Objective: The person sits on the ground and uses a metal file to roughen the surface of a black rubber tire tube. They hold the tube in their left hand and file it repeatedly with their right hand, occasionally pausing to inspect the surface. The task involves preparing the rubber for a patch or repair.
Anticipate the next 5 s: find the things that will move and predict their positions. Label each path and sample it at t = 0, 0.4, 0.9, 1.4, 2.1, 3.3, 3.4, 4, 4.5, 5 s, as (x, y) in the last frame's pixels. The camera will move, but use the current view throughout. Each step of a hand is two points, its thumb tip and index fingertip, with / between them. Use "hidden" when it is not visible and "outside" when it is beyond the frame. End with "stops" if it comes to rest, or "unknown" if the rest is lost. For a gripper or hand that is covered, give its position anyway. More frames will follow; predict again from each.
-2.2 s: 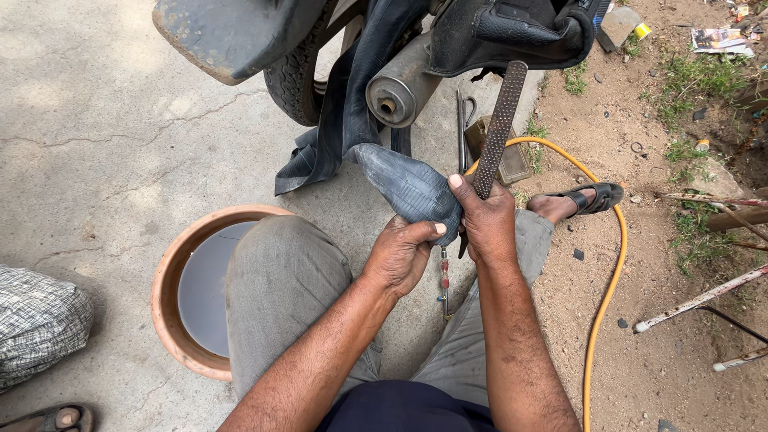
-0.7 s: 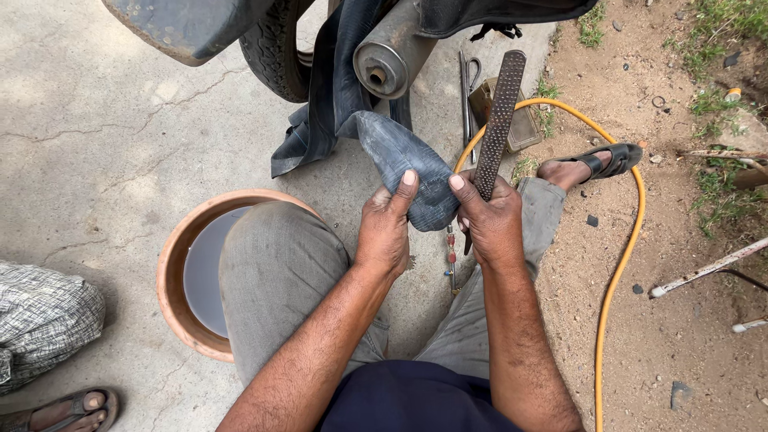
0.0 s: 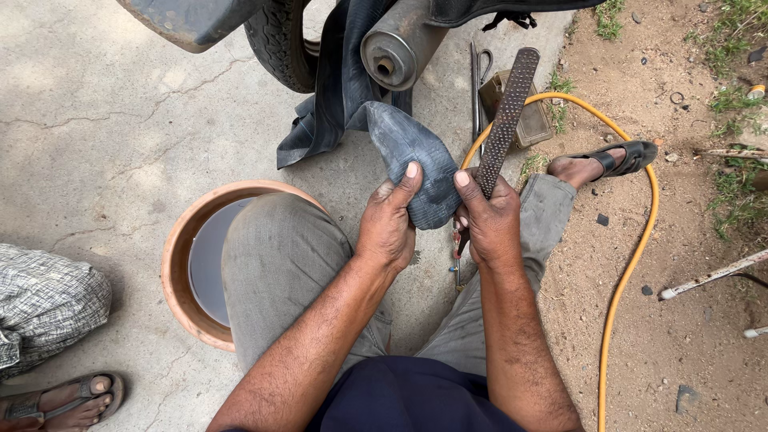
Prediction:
metal rasp file: (502, 134) (505, 132) (513, 131) (535, 135) (520, 188) (451, 233) (442, 193) (436, 153) (675, 193) (584, 306)
left hand: (410, 171)/(428, 169) (413, 169)/(431, 167) (415, 177)/(430, 172) (442, 205)/(443, 187) (435, 209)/(427, 171) (433, 202)/(437, 185) (434, 204)/(437, 188) (429, 200)/(433, 183) (424, 198)/(423, 169) (410, 191)/(418, 169)
right hand: (462, 176)/(458, 180) (467, 174)/(464, 179) (473, 171)/(470, 176) (492, 170)/(488, 169) (510, 252)/(484, 248) (459, 293)/(470, 256) (449, 260)/(462, 222) (446, 231)/(460, 193) (576, 242)/(563, 230) (498, 238)/(490, 218)

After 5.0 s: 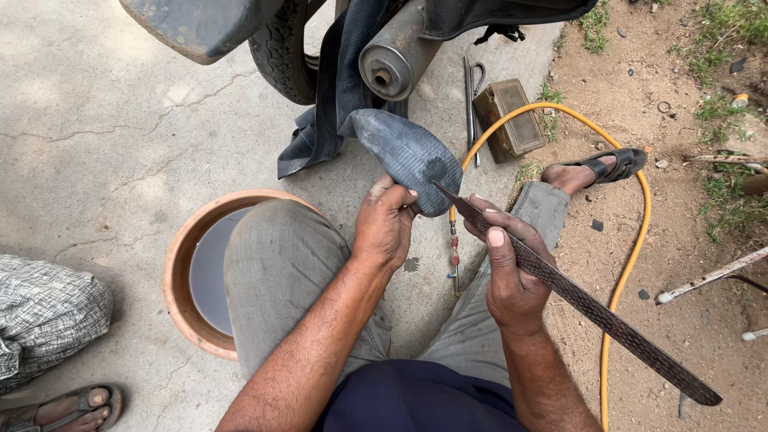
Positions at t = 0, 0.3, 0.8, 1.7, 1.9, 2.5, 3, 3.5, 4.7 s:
black rubber inner tube: (397, 148) (400, 146) (398, 147) (398, 148) (398, 149) (397, 151) (383, 145) stops
metal rasp file: (580, 296) (561, 298) (572, 282) (605, 262) (603, 267) (490, 153) (457, 178) (459, 179) (466, 190)
left hand: (410, 192)/(418, 172) (403, 187)/(414, 178) (392, 181)/(408, 177) (392, 181)/(409, 175) (392, 183)/(411, 173) (382, 164)/(403, 167) (370, 163)/(391, 157) (377, 164)/(397, 156) (392, 161)/(403, 163)
right hand: (496, 234)/(489, 215) (476, 241)/(467, 223) (491, 225)/(484, 208) (528, 200)/(522, 182) (526, 203)/(520, 188) (448, 179)/(448, 171) (412, 203)/(431, 182) (412, 195)/(419, 189) (412, 204)/(420, 198)

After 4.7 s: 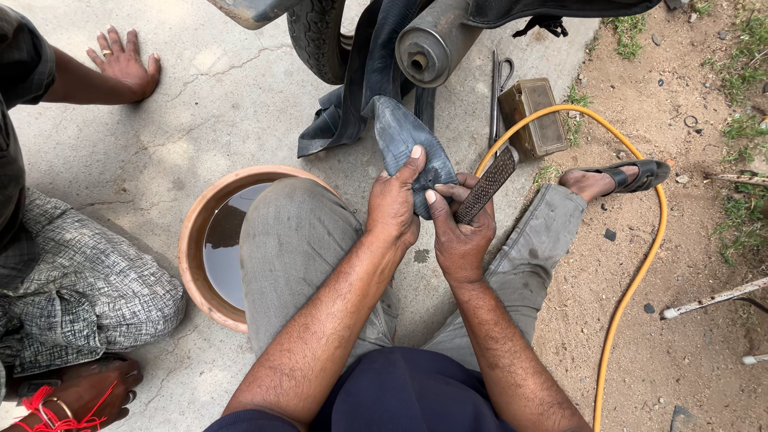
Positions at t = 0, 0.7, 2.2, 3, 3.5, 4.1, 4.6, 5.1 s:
black rubber inner tube: (403, 137) (400, 135) (402, 134) (420, 130) stops
metal rasp file: (486, 187) (467, 174) (498, 164) (624, 278) (597, 275) (595, 267) (579, 270) (573, 273)
left hand: (414, 152)/(424, 155) (415, 152)/(424, 153) (419, 149)/(426, 154) (429, 178)/(431, 153) (429, 170)/(421, 143) (430, 172)/(420, 139) (430, 171)/(421, 138) (423, 172)/(424, 139)
right hand: (430, 197)/(439, 191) (429, 192)/(448, 178) (446, 186)/(445, 183) (573, 229)/(557, 199) (538, 228)/(529, 203) (539, 219)/(530, 198) (517, 226)/(511, 206) (511, 222)/(504, 208)

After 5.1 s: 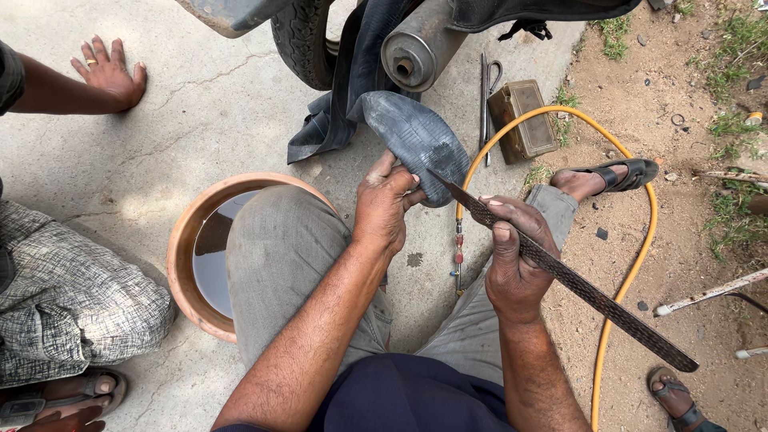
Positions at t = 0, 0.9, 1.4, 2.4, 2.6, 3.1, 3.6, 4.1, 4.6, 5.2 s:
black rubber inner tube: (409, 132) (412, 133) (413, 137) (408, 139) (406, 140) (409, 140) (410, 136) (409, 138) (412, 140) (417, 146)
metal rasp file: (563, 272) (588, 270) (540, 179) (505, 160) (493, 154) (482, 195) (461, 225) (459, 198) (448, 199) (450, 167)
left hand: (413, 174)/(413, 141) (402, 161)/(414, 146) (414, 170)/(417, 150) (416, 175)/(418, 158) (414, 174)/(416, 162) (408, 165)/(418, 160) (424, 180)/(423, 155) (431, 191)/(430, 172) (433, 192)/(433, 179) (442, 202)/(443, 187)
right hand: (500, 223)/(493, 209) (529, 225)/(520, 207) (502, 195)/(498, 181) (461, 180)/(461, 173) (457, 177)/(457, 170) (468, 234)/(461, 223) (452, 249)/(438, 252) (460, 249)/(457, 229) (454, 256)/(463, 219) (456, 231)/(468, 195)

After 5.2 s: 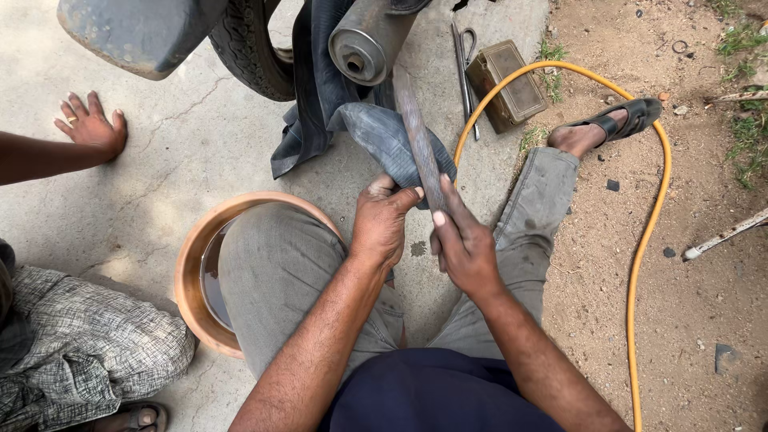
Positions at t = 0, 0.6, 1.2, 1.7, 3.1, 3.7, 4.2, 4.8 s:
metal rasp file: (421, 154) (430, 133) (439, 132) (446, 129) (429, 164) (431, 130) (430, 132) (437, 133)
right hand: (438, 218)/(445, 179) (439, 200)/(451, 161) (445, 203)/(457, 164) (447, 204)/(460, 165) (436, 225)/(447, 187) (439, 203)/(453, 163) (438, 206)/(451, 166) (444, 211)/(458, 171)

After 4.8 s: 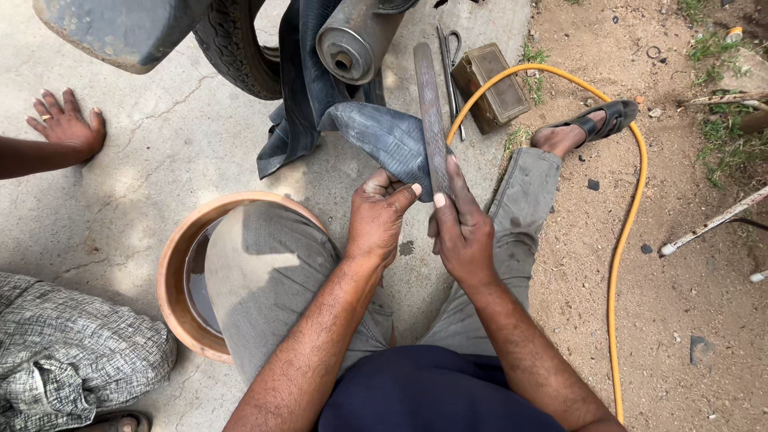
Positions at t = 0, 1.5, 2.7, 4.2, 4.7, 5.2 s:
metal rasp file: (432, 131) (430, 125) (437, 168) (439, 131) (436, 125) (430, 122)
right hand: (439, 208)/(453, 169) (436, 199)/(451, 159) (447, 230)/(456, 191) (444, 205)/(458, 165) (440, 200)/(455, 160) (437, 196)/(453, 157)

